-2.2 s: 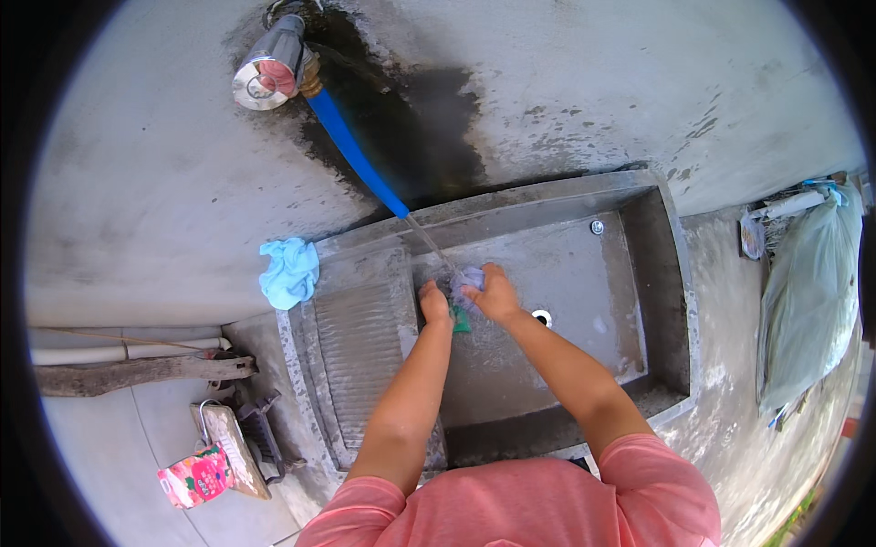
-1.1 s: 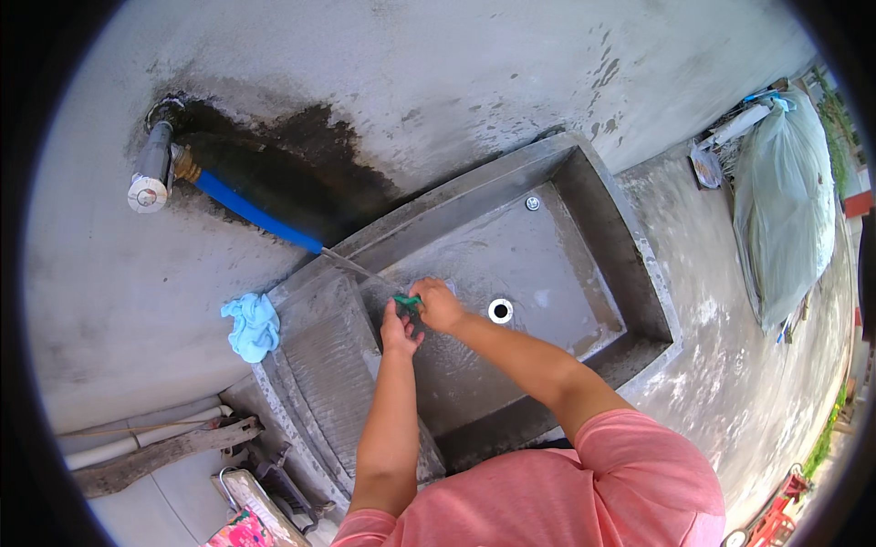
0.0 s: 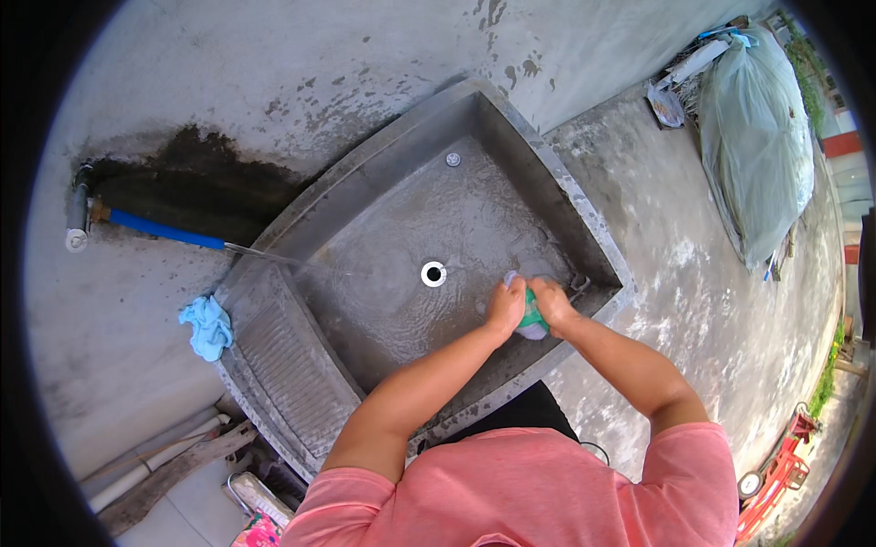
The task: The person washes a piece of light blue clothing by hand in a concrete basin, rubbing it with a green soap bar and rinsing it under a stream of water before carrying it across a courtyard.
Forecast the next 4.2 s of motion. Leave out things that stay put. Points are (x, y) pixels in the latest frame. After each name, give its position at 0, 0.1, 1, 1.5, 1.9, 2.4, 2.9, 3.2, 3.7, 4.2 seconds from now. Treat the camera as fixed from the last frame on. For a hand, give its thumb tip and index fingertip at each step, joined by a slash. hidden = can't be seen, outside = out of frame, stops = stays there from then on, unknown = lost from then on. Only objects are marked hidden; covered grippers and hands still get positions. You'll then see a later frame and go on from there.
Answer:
light blue-lavender cloth: (527, 312) (494, 341) (309, 275) (354, 265) (354, 265) (357, 268) (357, 287) (352, 294) (338, 274) (352, 267)
green soap bar: (531, 312) (497, 337) (318, 277) (374, 286) (373, 288) (376, 288) (366, 282) (352, 288) (330, 298) hidden
left hand: (517, 279)/(519, 293) (478, 308)/(482, 324) (313, 271)/(323, 268) (363, 272)/(344, 254) (363, 271)/(343, 254) (368, 276)/(343, 259) (358, 280)/(360, 283) (338, 292)/(354, 287) (316, 284)/(335, 271) (330, 265)/(342, 255)
right hand: (531, 281)/(522, 290) (493, 309)/(485, 321) (322, 282)/(324, 255) (445, 306)/(442, 271) (495, 297)/(529, 273) (498, 288)/(531, 273) (361, 286)/(371, 264) (342, 279)/(346, 265) (330, 292)/(327, 284) (338, 250)/(343, 252)

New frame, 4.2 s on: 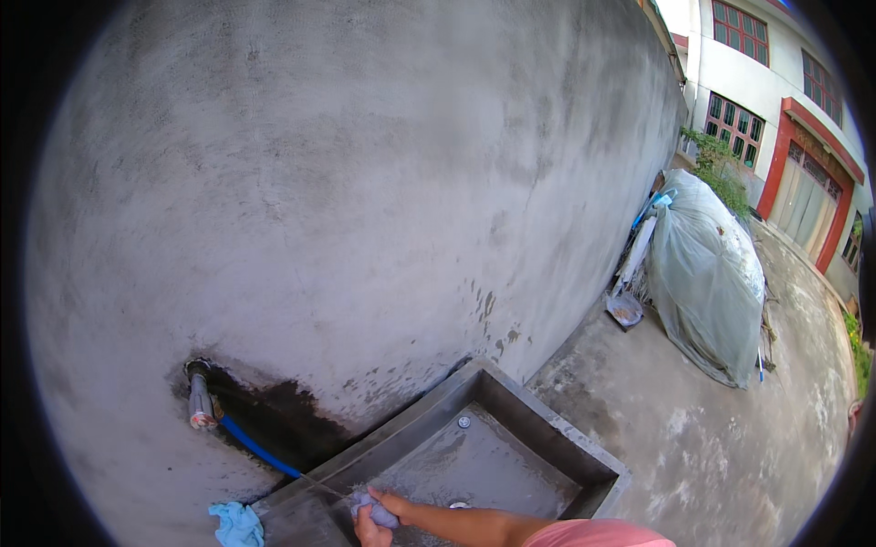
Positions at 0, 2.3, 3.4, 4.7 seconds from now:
light blue-lavender cloth: (376, 510) (353, 508) (390, 523) (417, 489)
left hand: (355, 507)/(366, 500) (341, 505)/(355, 499) (367, 524)/(390, 527) outside
right hand: (364, 495)/(365, 498) (351, 517)/(350, 493) (388, 507)/(395, 495) (439, 453)/(433, 452)

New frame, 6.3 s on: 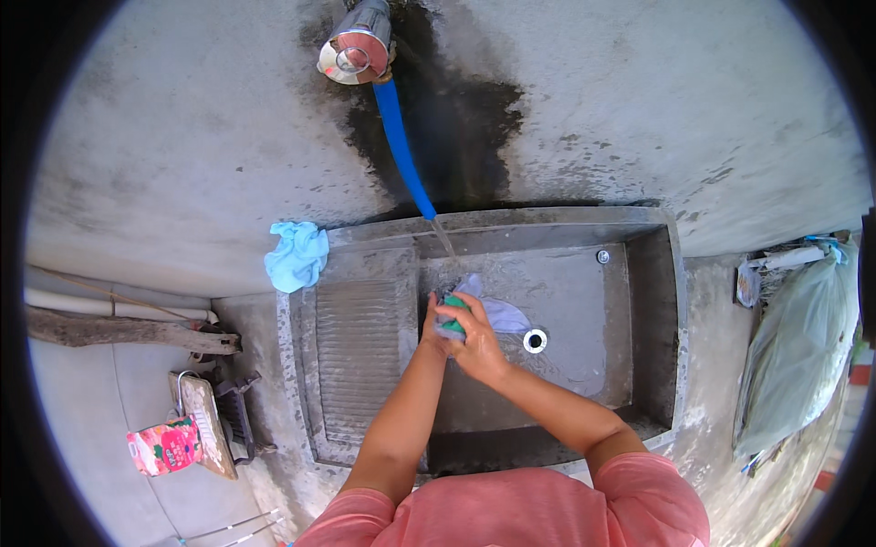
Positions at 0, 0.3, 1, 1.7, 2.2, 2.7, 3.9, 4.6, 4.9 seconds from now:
light blue-lavender cloth: (479, 309) (455, 308) (459, 293) (453, 294) (437, 291) (443, 284) (439, 256) (492, 329) (516, 360)
green soap bar: (453, 313) (475, 297) (447, 318) (468, 278) (449, 293) (463, 271) hidden hidden hidden
left hand: (432, 296)/(457, 298) (446, 303)/(461, 295) (442, 282)/(460, 278) (451, 273)/(472, 273) (435, 273)/(445, 274) (436, 270)/(453, 269) (408, 87)/(345, 30) (473, 299)/(479, 295) (526, 361)/(527, 356)
right hand: (454, 338)/(440, 312) (462, 315)/(463, 298) (446, 325)/(447, 300) (453, 278)/(453, 266) (439, 297)/(449, 281) (435, 292)/(450, 272) (432, 270)/(446, 253) (502, 320)/(503, 308) (527, 323)/(510, 328)

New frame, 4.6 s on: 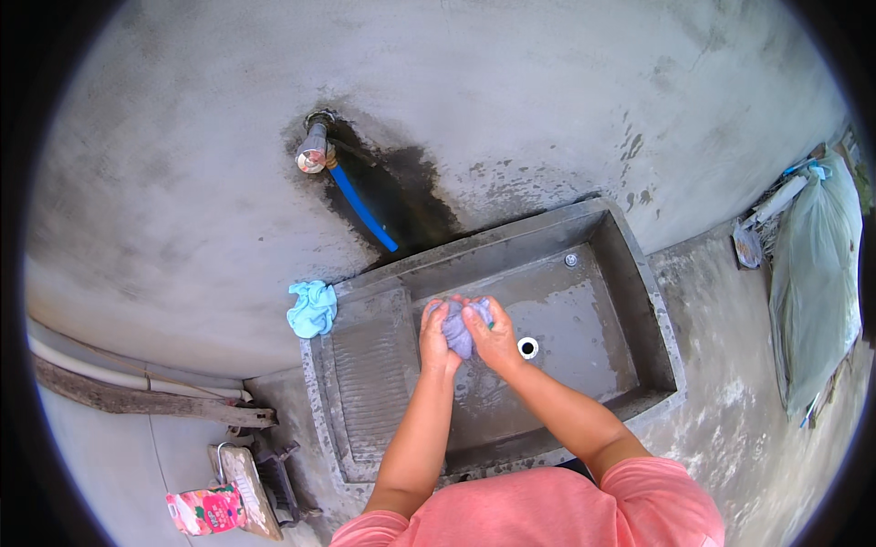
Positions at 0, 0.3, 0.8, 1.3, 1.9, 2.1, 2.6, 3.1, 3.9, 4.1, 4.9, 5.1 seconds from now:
light blue-lavender cloth: (461, 327) (485, 347) (481, 389) (477, 373) (472, 356) (480, 370) (499, 396) hidden hidden hidden hidden hidden
left hand: (441, 306)/(447, 303) (492, 344)/(487, 337) (527, 426)/(529, 421) (538, 422)/(536, 417) (460, 333)/(451, 344) (498, 366)/(485, 374) (533, 439)/(536, 435) (545, 445)/(543, 440) (554, 436)/(552, 430) (553, 438)/(550, 432) (557, 427)/(557, 420) (603, 417)/(605, 410)
right hand: (464, 315)/(465, 308) (492, 318)/(479, 325) (462, 385)/(473, 397) (479, 401)/(481, 400) (487, 336)/(474, 326) (483, 341)/(465, 330) (462, 381)/(477, 403) (480, 421)/(491, 422) (495, 427)/(505, 426) (493, 429)/(503, 428) (500, 411)/(510, 410) (550, 390)/(558, 390)

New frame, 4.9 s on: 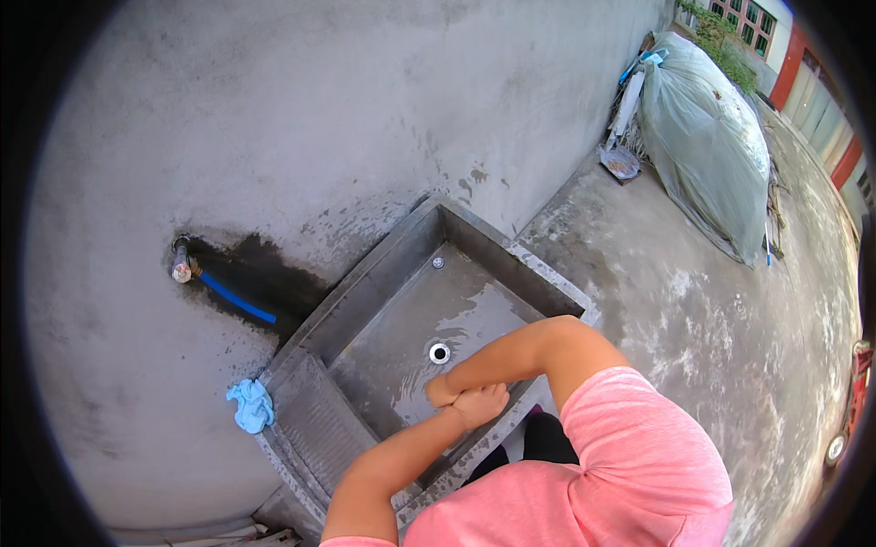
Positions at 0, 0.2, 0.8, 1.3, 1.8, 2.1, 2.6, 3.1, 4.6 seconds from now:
light blue-lavender cloth: hidden hidden (732, 297) (755, 330) (767, 349) (795, 275) (816, 305) (837, 272) (853, 255)
green soap bar: hidden hidden (746, 307) (763, 337) (772, 354) (805, 282) (820, 314) (841, 277) (856, 257)
left hand: (494, 403)/(490, 398) (528, 372)/(526, 365) (724, 303)/(719, 289) (697, 236)/(688, 240) (774, 293)/(770, 291) (795, 273)/(791, 279) (815, 298)/(812, 296) (836, 267)/(836, 267) (851, 250)/(851, 249)
right hand: (439, 416)/(447, 411) (466, 376)/(474, 372) (744, 294)/(739, 292) (725, 420)/(727, 429) (770, 347)/(770, 352) (804, 279)/(805, 284) (820, 306)/(820, 317) (839, 278)/(840, 276) (856, 258)/(856, 258)

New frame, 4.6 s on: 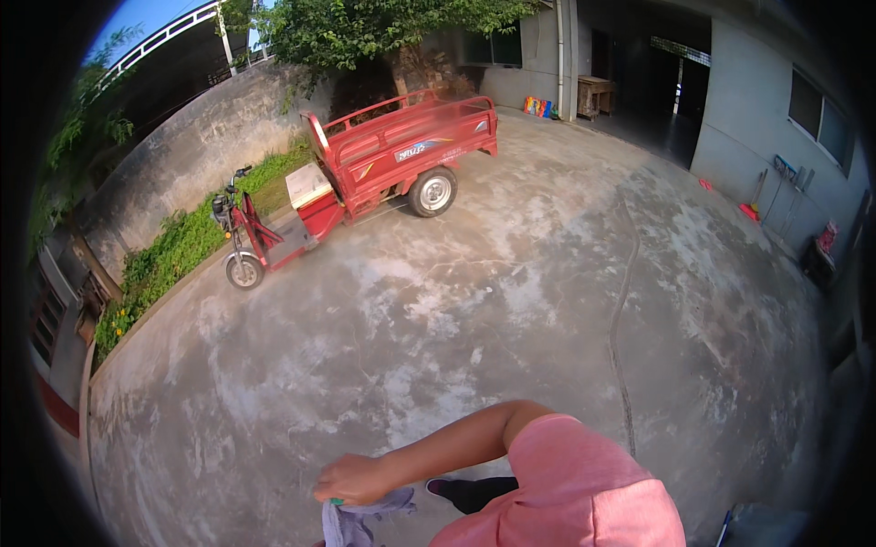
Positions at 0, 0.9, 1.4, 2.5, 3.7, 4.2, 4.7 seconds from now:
light blue-lavender cloth: (356, 520) (188, 500) (139, 475) (94, 469) hidden hidden hidden
green soap bar: (335, 501) (192, 488) (139, 468) (93, 446) hidden hidden hidden
left hand: outside/(345, 543) (207, 518)/(216, 512) (151, 493)/(159, 495) unknown
right hand: (354, 504)/(342, 498) (181, 495)/(185, 501) (135, 474)/(138, 479) (91, 447)/(92, 447) unknown

